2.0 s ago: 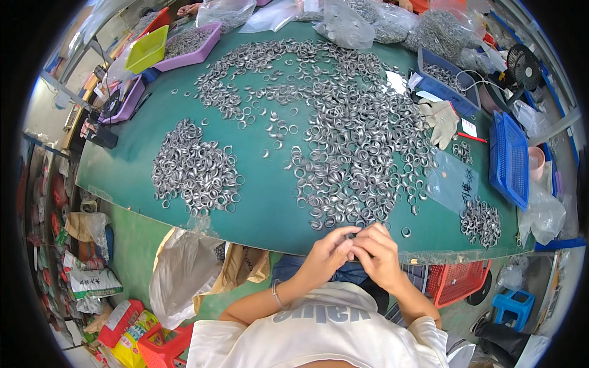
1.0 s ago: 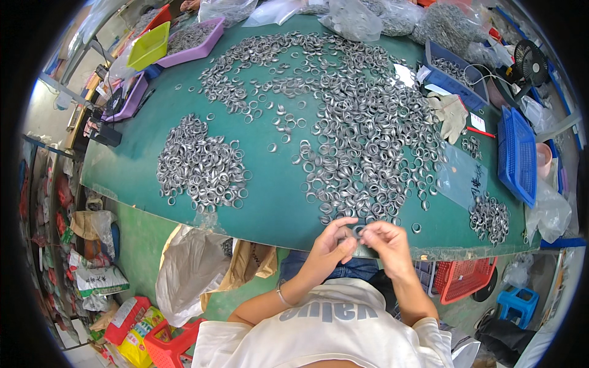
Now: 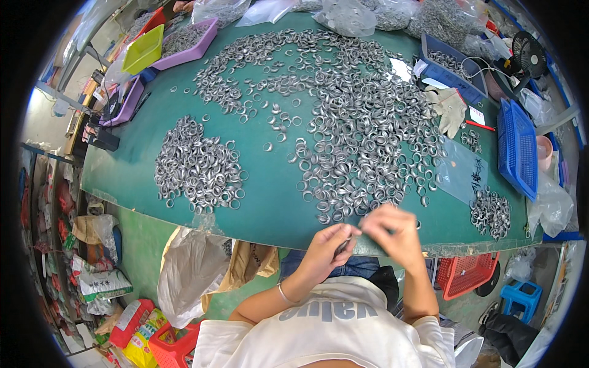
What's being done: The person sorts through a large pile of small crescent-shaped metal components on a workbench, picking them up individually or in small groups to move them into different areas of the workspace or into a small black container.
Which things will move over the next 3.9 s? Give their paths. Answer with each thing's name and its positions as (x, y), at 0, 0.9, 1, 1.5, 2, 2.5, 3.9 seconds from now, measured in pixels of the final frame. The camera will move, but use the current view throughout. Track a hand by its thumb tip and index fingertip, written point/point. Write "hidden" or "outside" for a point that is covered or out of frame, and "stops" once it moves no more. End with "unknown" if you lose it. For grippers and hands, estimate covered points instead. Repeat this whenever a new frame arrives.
bunch of silver metal rings: (341, 247) (336, 238) (335, 240) (335, 246) (340, 230) (329, 217) (331, 249)
left hand: (344, 225)/(357, 234) (334, 219)/(347, 229) (333, 221)/(346, 232) (337, 225)/(351, 231) (337, 206)/(356, 205) (332, 200)/(340, 189) (335, 230)/(344, 239)
right hand: (366, 228)/(365, 225) (372, 196)/(371, 191) (373, 197)/(373, 192) (375, 207)/(377, 205) (376, 209)/(376, 206) (369, 208)/(375, 204) (369, 220)/(369, 209)

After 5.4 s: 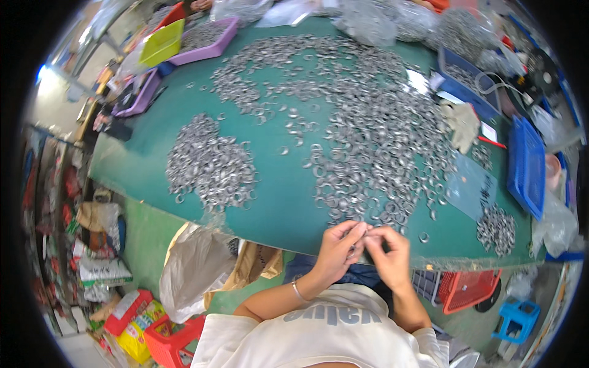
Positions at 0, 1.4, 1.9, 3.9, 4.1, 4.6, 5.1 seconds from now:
bunch of silver metal rings: (351, 248) (352, 247) (356, 247) (233, 168) hidden hidden hidden
left hand: (361, 226)/(369, 227) (364, 230)/(372, 231) (367, 237)/(378, 232) (244, 178)/(246, 163) (258, 181)/(263, 169) (309, 216)/(316, 203) (356, 236)/(369, 232)
right hand: (368, 238)/(369, 234) (379, 234)/(385, 231) (376, 244)/(378, 239) (392, 205)/(393, 197) (389, 192)/(393, 173) (393, 197)/(395, 193) (373, 246)/(376, 239)

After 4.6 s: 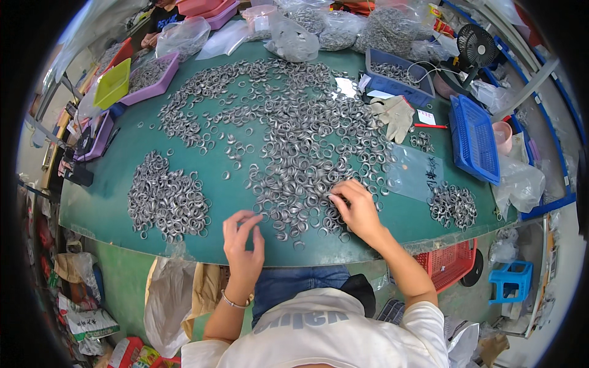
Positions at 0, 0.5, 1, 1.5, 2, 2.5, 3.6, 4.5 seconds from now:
bunch of silver metal rings: hidden (309, 245) (295, 246) (303, 248) (304, 253) (303, 248) (306, 253) (302, 253)
left hand: (256, 230)/(259, 217) (304, 241)/(317, 236) (296, 248)/(302, 227) (303, 240)/(314, 238) (307, 244)/(316, 233) (316, 244)/(324, 240) (309, 241)/(319, 239) (306, 233)/(316, 228)
right hand: (333, 198)/(335, 195) (320, 247)/(321, 240) (322, 219)/(323, 217) (325, 197)/(326, 190) (330, 205)/(331, 199) (324, 241)/(319, 232) (335, 212)/(333, 203) (340, 216)/(343, 211)

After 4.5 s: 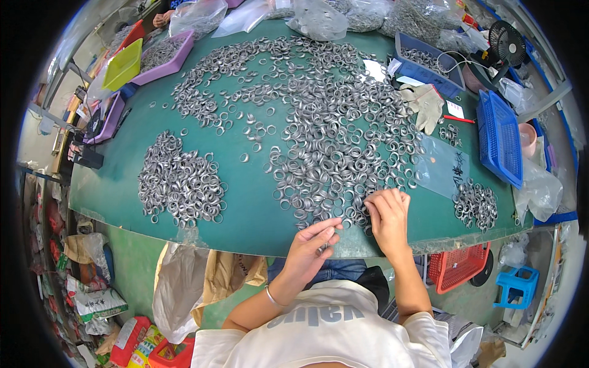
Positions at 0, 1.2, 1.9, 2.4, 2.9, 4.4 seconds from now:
bunch of silver metal rings: (323, 245) (330, 230) (319, 226) (324, 239) (325, 235) (319, 228)
left hand: (329, 224)/(339, 219) (336, 223)/(339, 205) (328, 221)/(334, 208) (325, 225)/(336, 219) (329, 218)/(340, 218) (309, 205)/(336, 210)
right hand: (365, 206)/(369, 202) (344, 214)/(345, 210) (350, 208)/(355, 202) (352, 178)/(351, 175) (349, 210)/(345, 203) (361, 177)/(363, 175)

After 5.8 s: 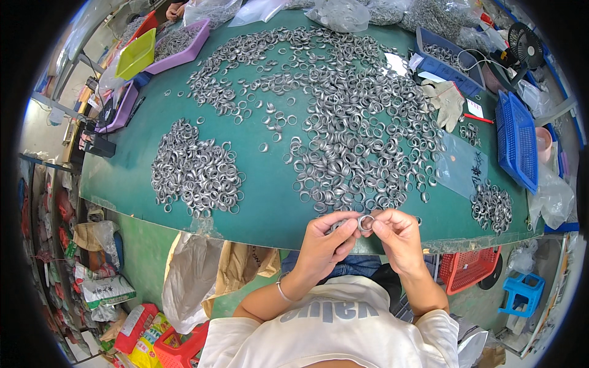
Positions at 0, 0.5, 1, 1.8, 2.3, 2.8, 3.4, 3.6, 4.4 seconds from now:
left hand: (350, 222)/(359, 214) (346, 219)/(360, 214) (340, 209)/(347, 204) (349, 211)/(357, 207) (343, 217)/(358, 210) (334, 213)/(357, 210) (334, 204)/(354, 209) (336, 210)/(353, 210) (337, 206)/(352, 215)
right hand: (373, 226)/(369, 224) (365, 231)/(367, 227) (359, 171)/(361, 155) (352, 210)/(353, 200) (366, 205)/(356, 203) (369, 209)/(363, 198) (379, 196)/(380, 188) (362, 180)/(365, 167) (393, 175)/(388, 175)

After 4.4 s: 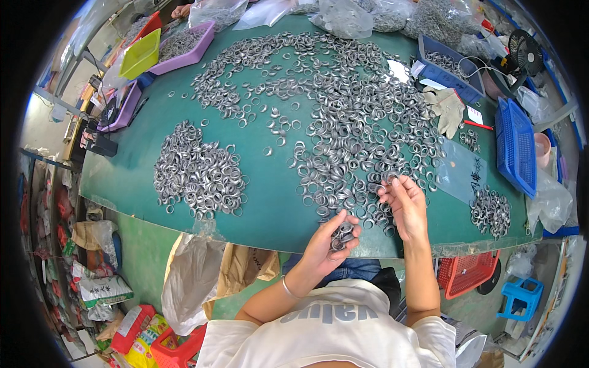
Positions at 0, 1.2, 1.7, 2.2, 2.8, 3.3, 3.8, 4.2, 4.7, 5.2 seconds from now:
bunch of silver metal rings: (341, 236) (342, 225) (343, 225) (346, 226) (344, 232) (343, 226) (332, 230) (257, 198) (190, 166) hidden
silver metal ring: (391, 179) (378, 207) (363, 219) (365, 218) (368, 218) (357, 221) hidden hidden hidden hidden
left hand: (339, 211)/(354, 219) (355, 230)/(357, 207) (354, 226)/(358, 212) (356, 232)/(361, 214) (350, 221)/(359, 213) (352, 222)/(361, 217) (341, 223)/(349, 218) (259, 183)/(263, 181) (199, 157)/(196, 154) (197, 140)/(195, 131)
right hand: (394, 180)/(389, 180) (383, 212)/(377, 211) (358, 232)/(363, 225) (370, 224)/(367, 224) (379, 219)/(370, 219) (365, 238)/(359, 228) (356, 235)/(352, 227) (365, 227)/(362, 222) stops

